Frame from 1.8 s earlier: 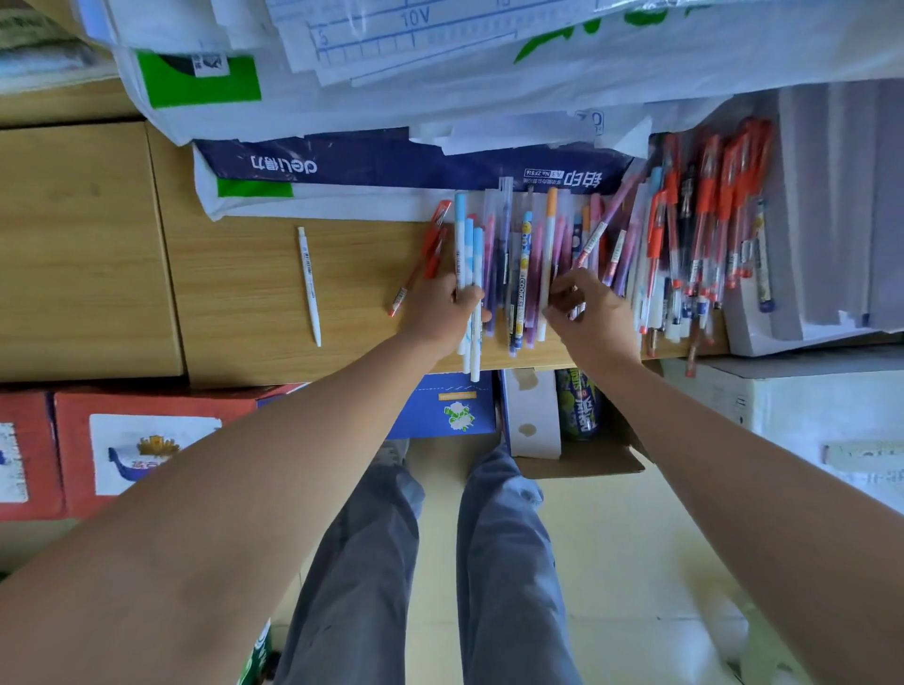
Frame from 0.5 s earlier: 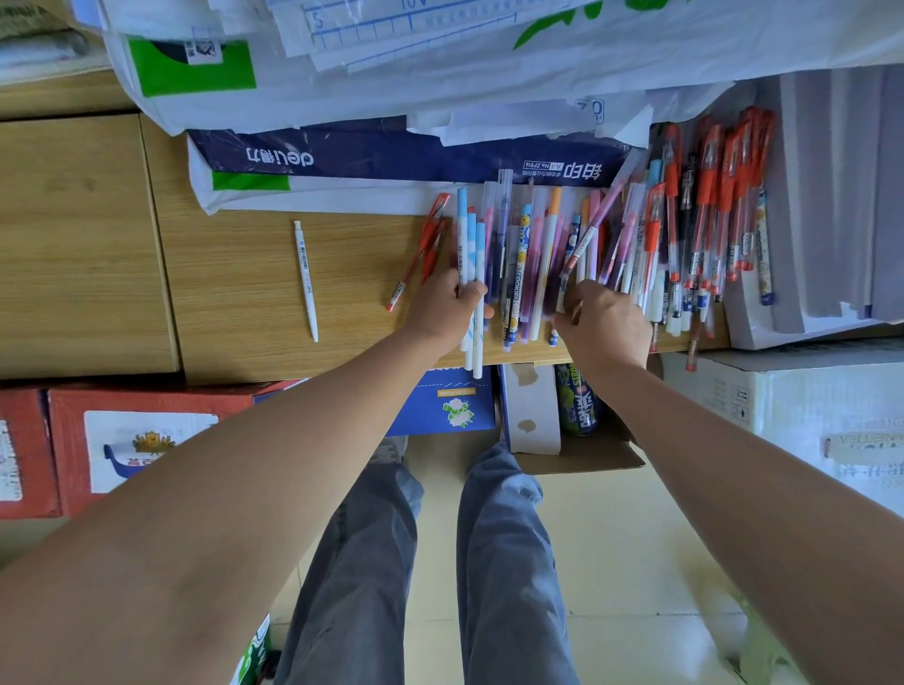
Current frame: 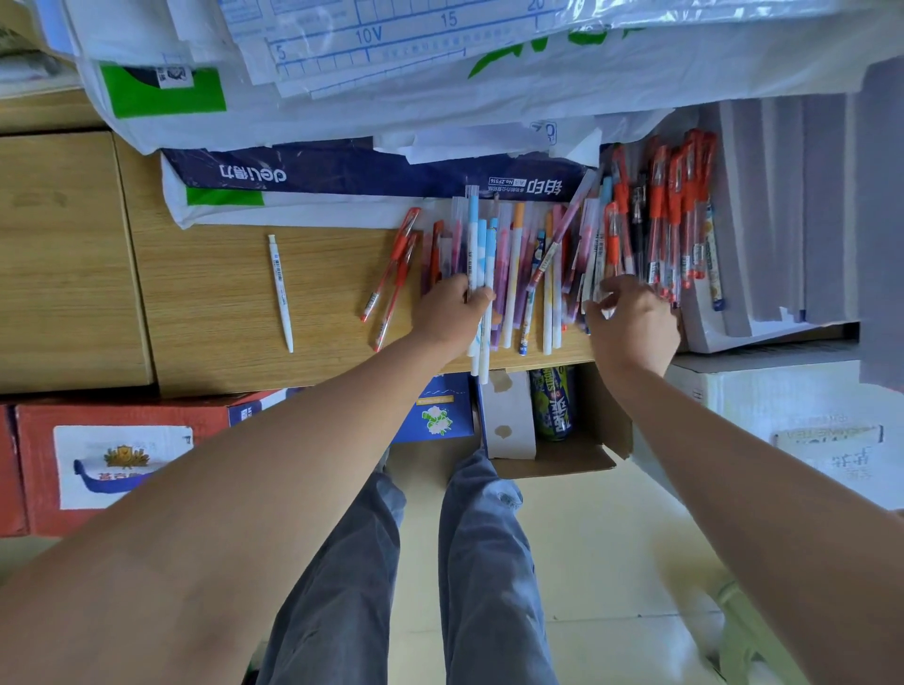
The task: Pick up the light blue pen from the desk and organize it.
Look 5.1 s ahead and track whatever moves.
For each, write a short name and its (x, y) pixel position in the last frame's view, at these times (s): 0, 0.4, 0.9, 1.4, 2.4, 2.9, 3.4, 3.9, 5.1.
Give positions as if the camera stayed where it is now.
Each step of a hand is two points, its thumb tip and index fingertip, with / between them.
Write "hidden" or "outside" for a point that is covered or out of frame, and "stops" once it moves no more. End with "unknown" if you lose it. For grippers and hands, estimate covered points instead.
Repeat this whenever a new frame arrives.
bunch of light blue pens: (482, 280) (484, 284) (481, 284) (483, 292) (314, 322) outside outside outside outside
light blue pen: (603, 237) (599, 244) (593, 253) (536, 280) (338, 314) outside outside (13, 295) outside
left hand: (490, 284)/(476, 312) (496, 286)/(485, 309) (488, 288)/(483, 308) (500, 292)/(486, 314) (323, 322)/(331, 323) outside outside outside outside
right hand: (598, 298)/(606, 287) (579, 296)/(599, 282) (582, 292)/(588, 303) (512, 325)/(541, 343) (342, 363)/(344, 363) outside outside outside/(27, 329) outside

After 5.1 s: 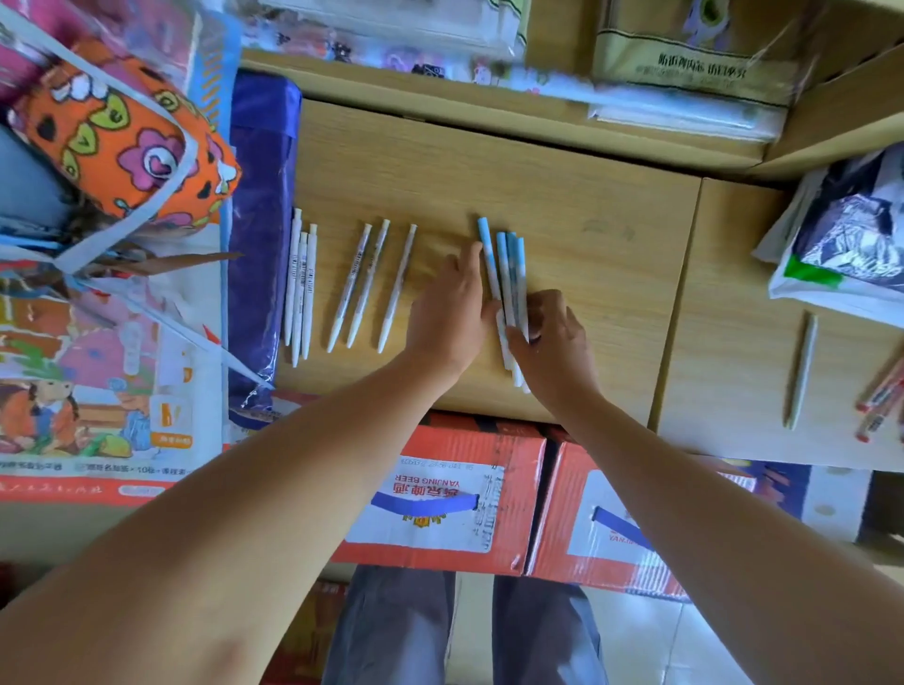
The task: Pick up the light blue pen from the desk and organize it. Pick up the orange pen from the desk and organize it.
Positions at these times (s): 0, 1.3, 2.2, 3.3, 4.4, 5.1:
bunch of light blue pens: (506, 299) (501, 321) stops
white pen: (802, 371) (802, 371) (894, 397) outside outside outside
left hand: (494, 291)/(475, 238) (686, 397)/(702, 365) outside outside outside outside
right hand: (510, 325)/(527, 309) (756, 408)/(762, 368) outside outside outside outside

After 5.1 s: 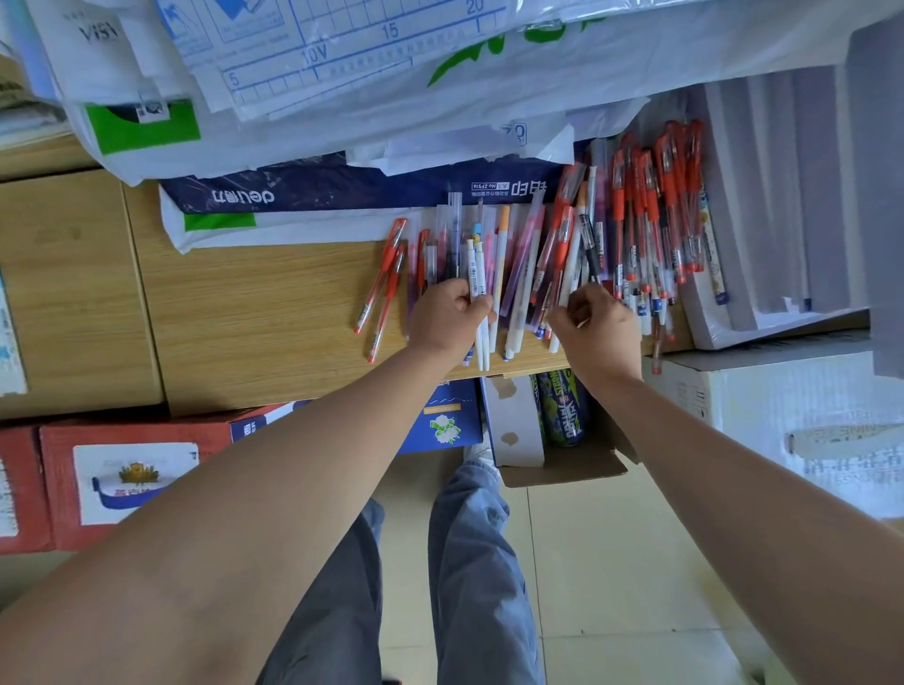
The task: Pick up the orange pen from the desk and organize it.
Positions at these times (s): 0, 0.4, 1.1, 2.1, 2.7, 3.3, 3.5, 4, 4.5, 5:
white pen: (477, 302) (483, 303) (462, 311) (443, 317) (426, 322) (402, 324) (356, 339) (79, 379) outside outside
white pen: (484, 304) (490, 305) (469, 314) (450, 318) (434, 324) (410, 324) (365, 339) (91, 378) outside outside
orange-capped white pens: hidden hidden (539, 271) (520, 277) (495, 281) (486, 278) (428, 284) (109, 328) (65, 320) (49, 328)
left hand: (492, 295)/(482, 313) (491, 294)/(490, 307) (471, 304)/(464, 322) (452, 309)/(446, 328) (439, 313)/(443, 322) (415, 310)/(420, 319) (365, 320)/(377, 325) (94, 362)/(109, 366) outside outside
right hand: (560, 310)/(567, 318) (562, 282)/(563, 297) (547, 302)/(537, 310) (518, 313)/(516, 315) (482, 315)/(496, 323) (479, 308)/(493, 331) (438, 318)/(433, 335) (136, 341)/(137, 371) (71, 335)/(107, 343) (52, 341)/(74, 312)

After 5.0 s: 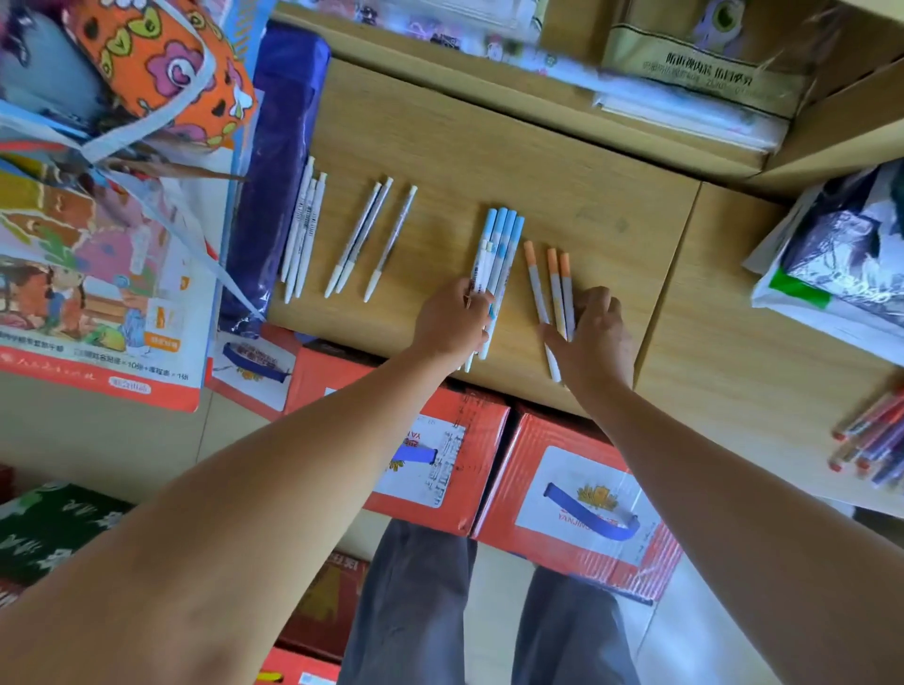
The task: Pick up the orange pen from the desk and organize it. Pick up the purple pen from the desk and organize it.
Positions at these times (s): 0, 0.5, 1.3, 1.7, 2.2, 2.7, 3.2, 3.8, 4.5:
white pen: (479, 304) (464, 281) (420, 236) (420, 236) (337, 230) (318, 229) (307, 241) (307, 241) hidden
white pen: (482, 305) (472, 283) (429, 236) (429, 236) (346, 230) (330, 232) (317, 246) (317, 246) hidden
grey patterned pens: (367, 239) (367, 239) (379, 228) (405, 250) (394, 265) stops
left hand: (483, 293)/(491, 300) (477, 271)/(483, 279) (389, 266)/(349, 229) (403, 290)/(378, 259) (315, 321)/(303, 283) (317, 326)/(311, 272) (321, 318)/(315, 271) (588, 365)/(604, 349) (814, 449)/(820, 412)
right hand: (546, 322)/(581, 303) (490, 303)/(494, 297) (422, 263)/(429, 268) (426, 260)/(430, 268) (340, 256)/(352, 266) (337, 221)/(346, 225) (369, 241)/(351, 231) (680, 368)/(673, 352) outside/(896, 456)

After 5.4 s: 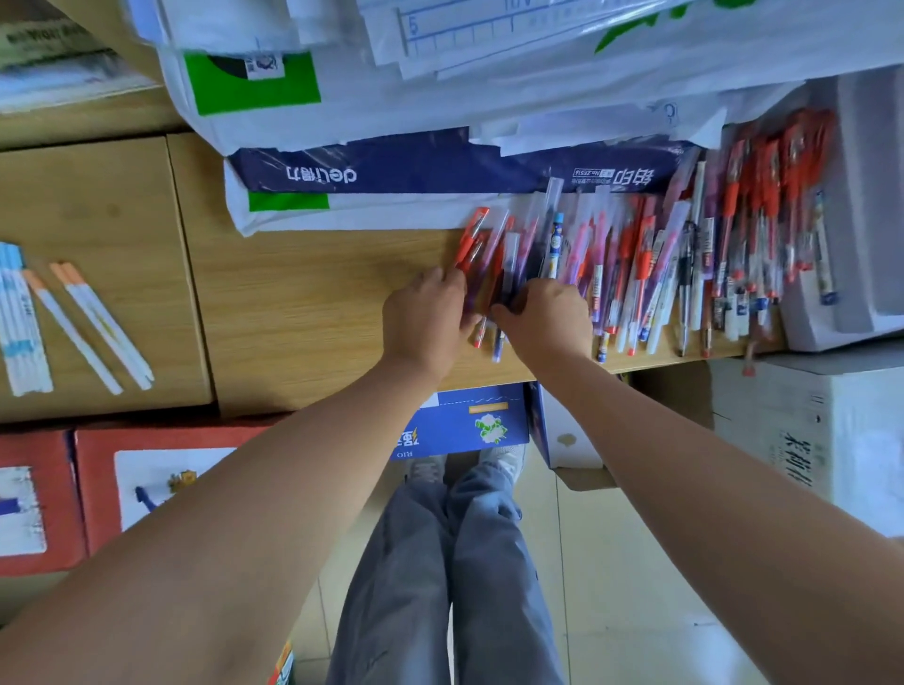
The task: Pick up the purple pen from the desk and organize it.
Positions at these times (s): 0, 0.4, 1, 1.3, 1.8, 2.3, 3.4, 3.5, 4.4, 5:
bunch of purple pens: (484, 266) (444, 262) (444, 275) (435, 277) (427, 279) (504, 293) (495, 329) (489, 332) (485, 330) (475, 334)
bunch of purple pens: hidden hidden hidden hidden hidden hidden (596, 256) (596, 256) (622, 258) (608, 254)
left hand: (475, 306)/(454, 290) (441, 291)/(430, 300) (434, 317)/(425, 317) (425, 320)/(419, 313) (423, 330)/(419, 324) (497, 331)/(500, 321) (510, 304)/(513, 310) (504, 304)/(507, 312) (500, 301)/(503, 309) (487, 303)/(491, 310)
right hand: (496, 302)/(521, 311) (490, 291)/(494, 302) (500, 281)/(524, 290) (489, 273)/(514, 295) (494, 273)/(499, 292) (501, 308)/(504, 320) (582, 290)/(608, 299) (581, 293)/(601, 304) (598, 293)/(616, 308) (586, 298)/(619, 310)

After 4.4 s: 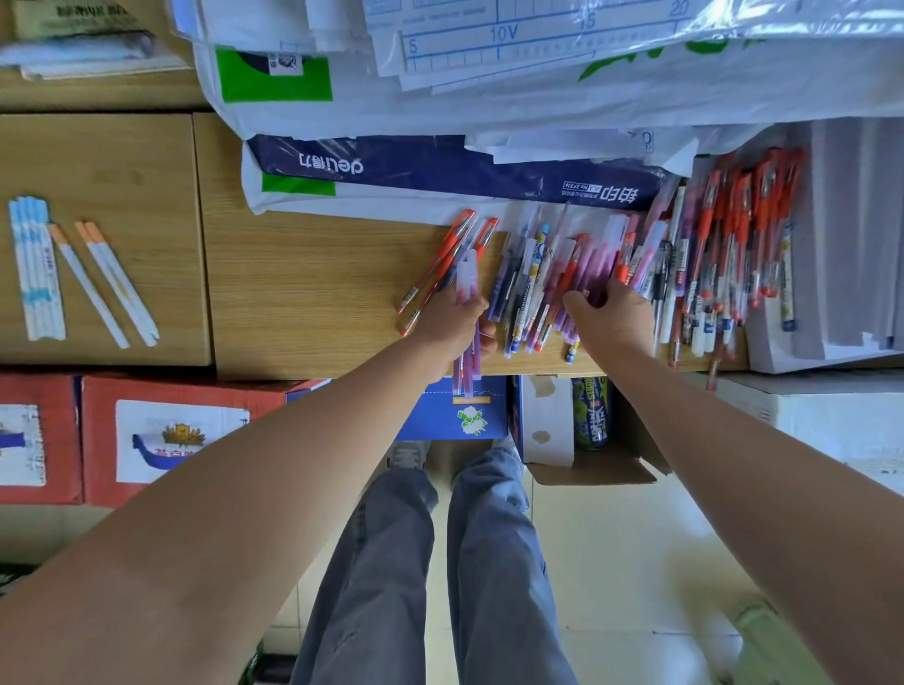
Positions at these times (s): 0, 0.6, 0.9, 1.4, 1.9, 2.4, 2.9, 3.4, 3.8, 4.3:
bunch of purple pens: (468, 322) (458, 325) (459, 323) (453, 323) (425, 334) (257, 341) (158, 310) (190, 299) (198, 280) (203, 251)
bunch of purple pens: (600, 268) (589, 264) (588, 264) (585, 264) (536, 289) (328, 302) (242, 267) (265, 260) (252, 246) (237, 242)
left hand: (484, 297)/(486, 304) (472, 298)/(475, 305) (471, 297)/(474, 304) (467, 299)/(470, 306) (435, 308)/(441, 313) (244, 311)/(270, 329) (155, 285)/(162, 304) (184, 277)/(191, 289) (199, 271)/(199, 273) (193, 267)/(159, 248)
right hand: (576, 298)/(590, 313) (566, 302)/(593, 316) (564, 307)/(585, 317) (565, 289)/(582, 309) (520, 315)/(521, 334) (315, 332)/(317, 340) (229, 294)/(238, 303) (265, 295)/(285, 273) (248, 278)/(257, 240) (222, 284)/(247, 221)

